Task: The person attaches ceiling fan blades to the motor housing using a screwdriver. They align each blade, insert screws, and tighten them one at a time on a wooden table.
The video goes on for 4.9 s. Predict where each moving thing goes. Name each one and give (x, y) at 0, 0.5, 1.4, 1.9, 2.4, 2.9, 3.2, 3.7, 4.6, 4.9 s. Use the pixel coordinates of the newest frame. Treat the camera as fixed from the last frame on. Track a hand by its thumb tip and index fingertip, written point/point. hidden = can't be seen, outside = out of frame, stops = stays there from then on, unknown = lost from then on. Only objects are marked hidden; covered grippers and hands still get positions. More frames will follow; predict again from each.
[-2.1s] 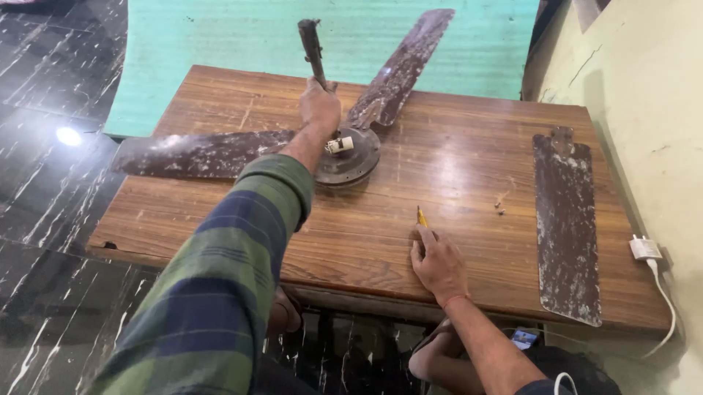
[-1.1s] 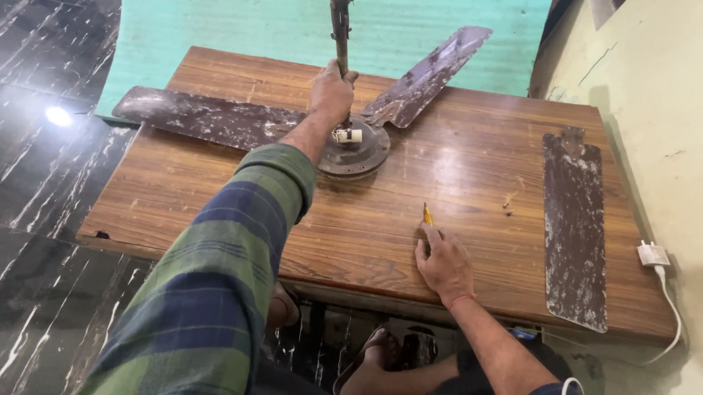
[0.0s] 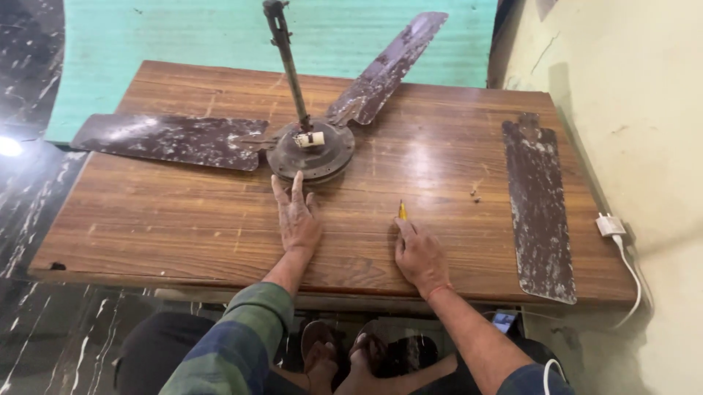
brown paint-flecked fan blade: (538, 208) (538, 208) (547, 205) (549, 206) (549, 199) (416, 278) (410, 284) (399, 284) stops
yellow screwdriver: (403, 213) (406, 226) hidden hidden (603, 197) (476, 282) (464, 288) (401, 204) (350, 185) (349, 186)
left hand: (314, 194)/(299, 169) (306, 194)/(299, 170) (305, 202)/(308, 173) (305, 204)/(309, 176) (306, 204)/(310, 177) (308, 204)/(316, 178) (310, 201)/(318, 182) (313, 204)/(318, 181) (312, 195)/(321, 166) (309, 197)/(320, 167)
right hand: (399, 236)/(397, 218) (403, 230)/(404, 214) (525, 214)/(566, 223) (536, 219)/(569, 222) (583, 204)/(580, 207) (458, 288)/(453, 284) (447, 292)/(452, 290) (378, 218)/(395, 186) (338, 200)/(345, 170) (338, 202)/(345, 171)

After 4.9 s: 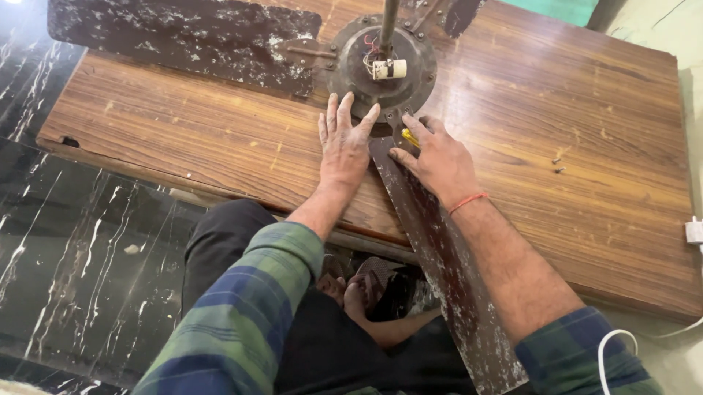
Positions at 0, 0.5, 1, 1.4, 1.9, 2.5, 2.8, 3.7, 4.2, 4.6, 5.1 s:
yellow screwdriver: (410, 137) (410, 138) (408, 140) (408, 140) (408, 142) (407, 142) (407, 140) (480, 155) (484, 167) stops
left hand: (355, 140)/(377, 106) (358, 143)/(380, 114) (360, 142)/(385, 116) (366, 143)/(386, 118) (363, 144)/(385, 118) (374, 150)/(387, 123) (371, 154)/(395, 130) stops
right hand: (393, 154)/(407, 117) (391, 153)/(406, 119) (390, 155)/(406, 121) (391, 155)/(405, 120) (390, 155)/(405, 121) (390, 155)/(404, 120) (388, 156)/(404, 120) (476, 159)/(489, 146) (386, 217)/(426, 165) (392, 219)/(426, 169) (391, 219)/(424, 168)

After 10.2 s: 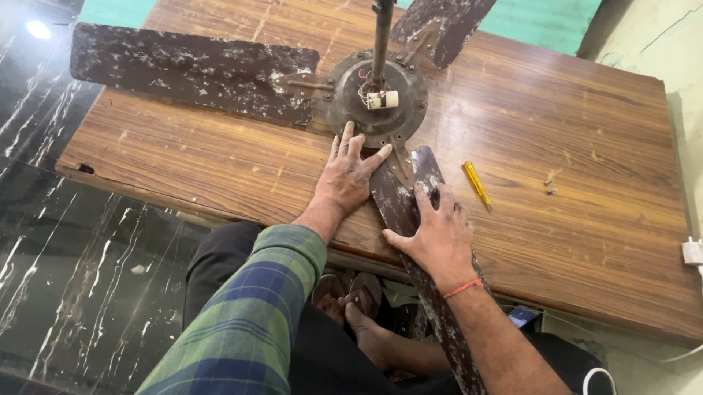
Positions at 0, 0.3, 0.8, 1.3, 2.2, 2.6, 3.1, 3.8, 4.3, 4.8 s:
small metal screw: (550, 192) (550, 192) (550, 192) (550, 192) (552, 190) (422, 146) (399, 129) (394, 132) stops
right hand: (387, 237)/(420, 187) (387, 236)/(420, 188) (387, 237)/(421, 188) (388, 233)/(423, 187) (554, 184)/(555, 191) (425, 146)/(425, 148) (409, 131)/(403, 119) (401, 135)/(401, 127) (400, 136)/(393, 130) (389, 130)/(407, 129)

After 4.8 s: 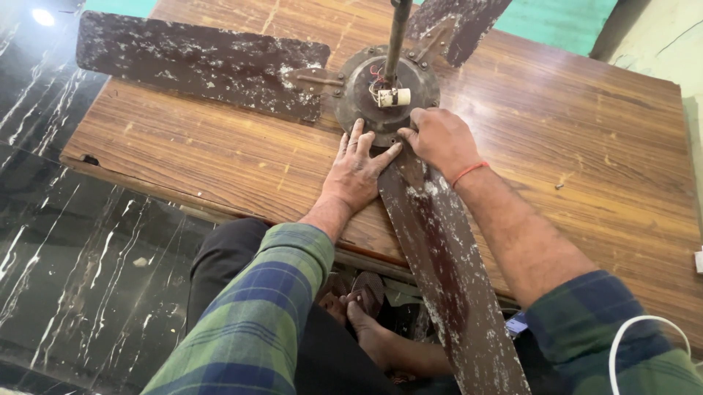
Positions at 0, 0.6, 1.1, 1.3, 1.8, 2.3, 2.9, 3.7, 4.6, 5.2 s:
small metal screw: (559, 185) (559, 185) (559, 185) (559, 185) (559, 185) (559, 185) (526, 160) (394, 145) stops
right hand: (401, 131)/(418, 130) (413, 142)/(412, 133) (404, 128)/(420, 140) (410, 117)/(424, 132) (403, 133)/(421, 140) (556, 191)/(582, 184) (521, 161)/(520, 162) (400, 145)/(395, 142) (404, 139)/(394, 144) (394, 144)/(400, 139)

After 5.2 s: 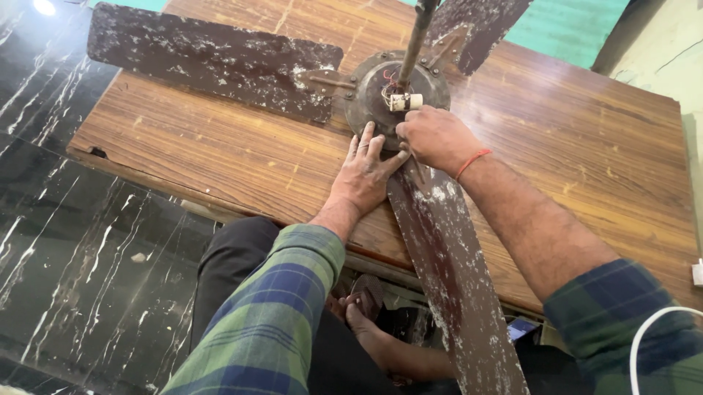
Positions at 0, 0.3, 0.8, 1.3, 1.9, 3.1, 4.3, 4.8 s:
yellow screwdriver: hidden hidden hidden (493, 190) (462, 122) (438, 128) (429, 128) (425, 128)
right hand: (402, 146)/(408, 140) (397, 145)/(409, 142) (448, 127)/(454, 144) (496, 206)/(513, 197) (447, 128)/(456, 87) (444, 123)/(437, 117) (433, 120)/(441, 109) (423, 119)/(443, 116)

